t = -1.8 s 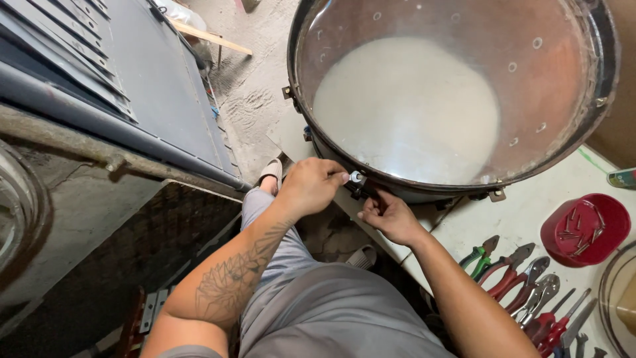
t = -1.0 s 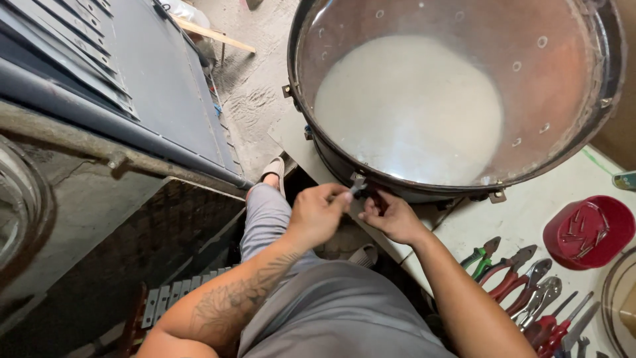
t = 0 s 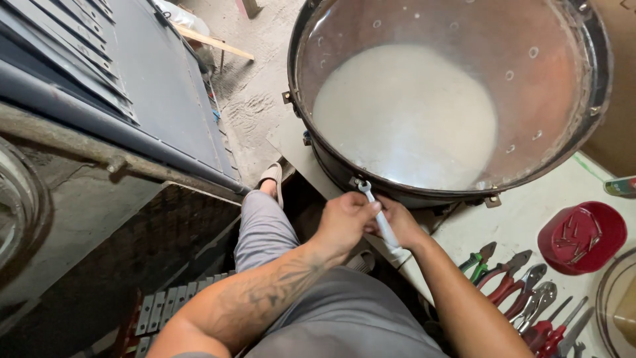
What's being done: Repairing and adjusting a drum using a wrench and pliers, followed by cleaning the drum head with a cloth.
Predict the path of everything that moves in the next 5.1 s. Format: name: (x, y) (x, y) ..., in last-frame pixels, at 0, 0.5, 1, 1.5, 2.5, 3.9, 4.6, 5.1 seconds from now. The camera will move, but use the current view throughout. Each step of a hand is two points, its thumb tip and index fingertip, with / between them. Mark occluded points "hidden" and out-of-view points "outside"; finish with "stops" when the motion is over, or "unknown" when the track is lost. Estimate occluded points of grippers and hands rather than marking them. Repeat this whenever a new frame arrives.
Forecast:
silver combination wrench: (383, 221) (340, 184) (384, 221) (339, 188) (338, 185) (335, 186) (383, 214) (327, 188)
left hand: (377, 202)/(371, 202) (339, 184)/(340, 184) (380, 206)/(376, 207) (337, 186)/(339, 186) (337, 184)/(338, 185) (336, 184)/(339, 182) (376, 196)/(377, 200) (330, 191)/(332, 189)
right hand: (365, 229)/(368, 215) (360, 225)/(366, 219) (367, 225)/(368, 214) (358, 225)/(366, 219) (359, 225)/(368, 219) (359, 188)/(361, 196) (364, 202)/(364, 202) (359, 187)/(360, 191)

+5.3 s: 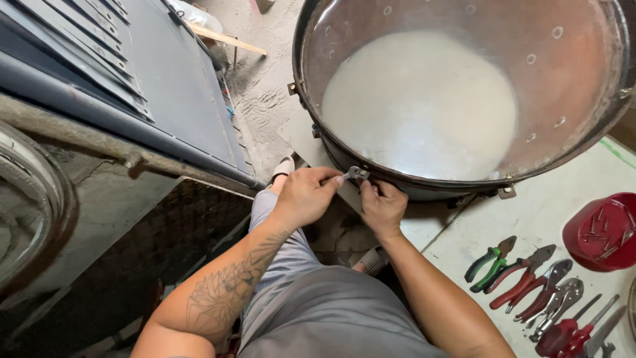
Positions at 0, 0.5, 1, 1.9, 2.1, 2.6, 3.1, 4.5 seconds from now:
silver combination wrench: (341, 177) (348, 180) (387, 208) (370, 211) (371, 213) (374, 219) (331, 205) (323, 188)
green-handled pliers: (492, 262) (492, 262) (492, 262) (492, 262) (492, 262) (498, 256) (451, 245) (392, 206)
left hand: (341, 180)/(343, 176) (346, 185)/(347, 184) (379, 194)/(379, 195) (370, 199)/(371, 205) (372, 201)/(373, 206) (376, 206)/(377, 212) (337, 214)/(340, 214) (331, 190)/(332, 185)
right hand: (365, 178)/(366, 189) (366, 181)/(367, 187) (366, 202)/(373, 188) (543, 303)/(561, 293) (543, 303)/(567, 299) (467, 263)/(486, 274) (459, 266)/(460, 268) (394, 235)/(405, 213)

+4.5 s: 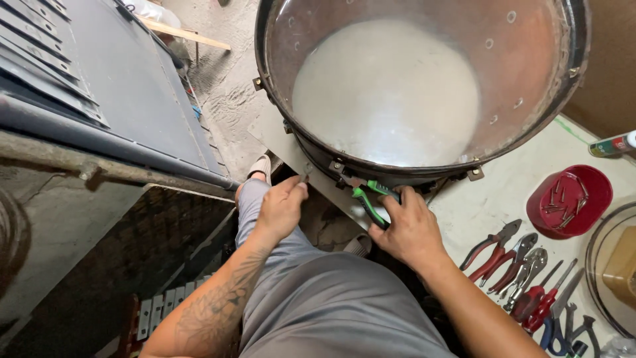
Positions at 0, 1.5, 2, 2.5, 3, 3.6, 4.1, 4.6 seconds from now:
silver combination wrench: (300, 183) (357, 211) (317, 166) (318, 166) (366, 207) (323, 169) (344, 212) (324, 169)
left hand: (309, 184)/(309, 179) (363, 196)/(359, 192) (314, 165)/(315, 164) (315, 163)/(318, 161) (364, 187)/(362, 188) (322, 170)/(323, 171) (358, 193)/(356, 193) (324, 170)/(324, 173)
right hand: (375, 223)/(384, 200) (373, 220)/(389, 185) stops

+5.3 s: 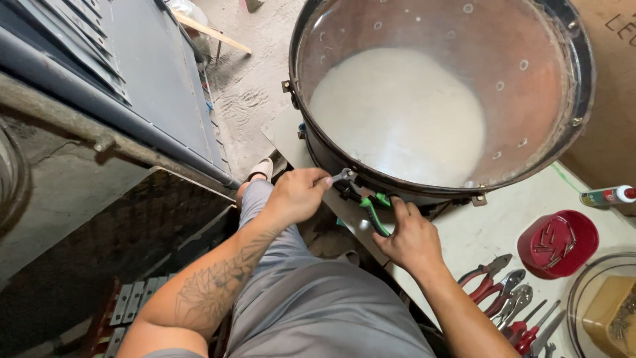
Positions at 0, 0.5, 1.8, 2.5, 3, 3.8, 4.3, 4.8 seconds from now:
silver combination wrench: (331, 180) (371, 207) (402, 238) (326, 173) (340, 181) (339, 180) (324, 176) (334, 168)
left hand: (330, 181)/(332, 179) (373, 198)/(371, 198) (405, 225)/(399, 222) (342, 184)/(336, 178) (352, 179)/(347, 182) (353, 179)/(345, 184) (333, 185)/(326, 170) (331, 171)/(334, 165)

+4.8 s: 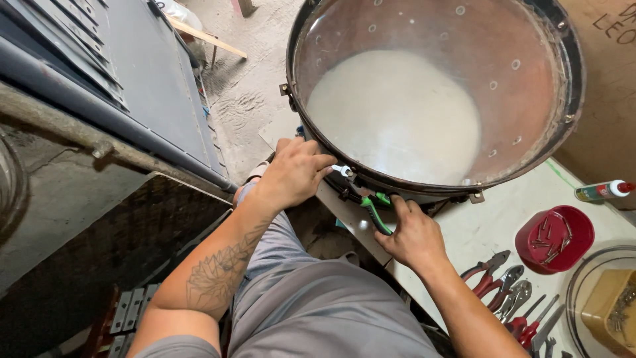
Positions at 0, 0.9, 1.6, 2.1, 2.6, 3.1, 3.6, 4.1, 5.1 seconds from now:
silver combination wrench: (334, 168) (333, 185) (337, 176) (356, 204) (335, 173) (374, 237) (333, 174) (383, 227) (351, 184)
left hand: (331, 171)/(333, 165) (333, 186)/(335, 181) (344, 180)/(342, 180) (359, 205)/(362, 200) (335, 173)/(338, 169) (386, 223)/(384, 217) (334, 173)/(337, 171) (383, 195)/(380, 205) (351, 179)/(342, 178)

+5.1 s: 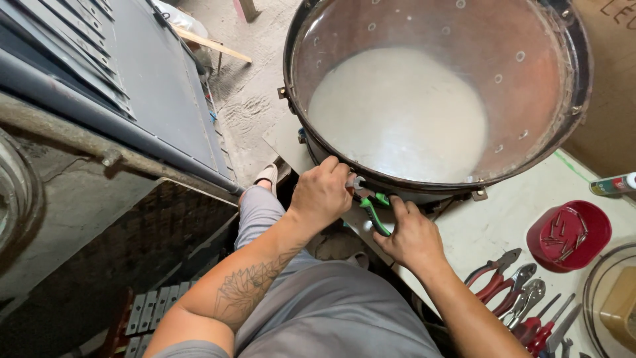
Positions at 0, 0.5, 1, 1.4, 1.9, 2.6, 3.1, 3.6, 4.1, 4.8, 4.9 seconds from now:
silver combination wrench: (351, 184) (349, 183) (348, 184) (347, 184) (349, 186) (345, 185) (345, 183) (341, 181) stops

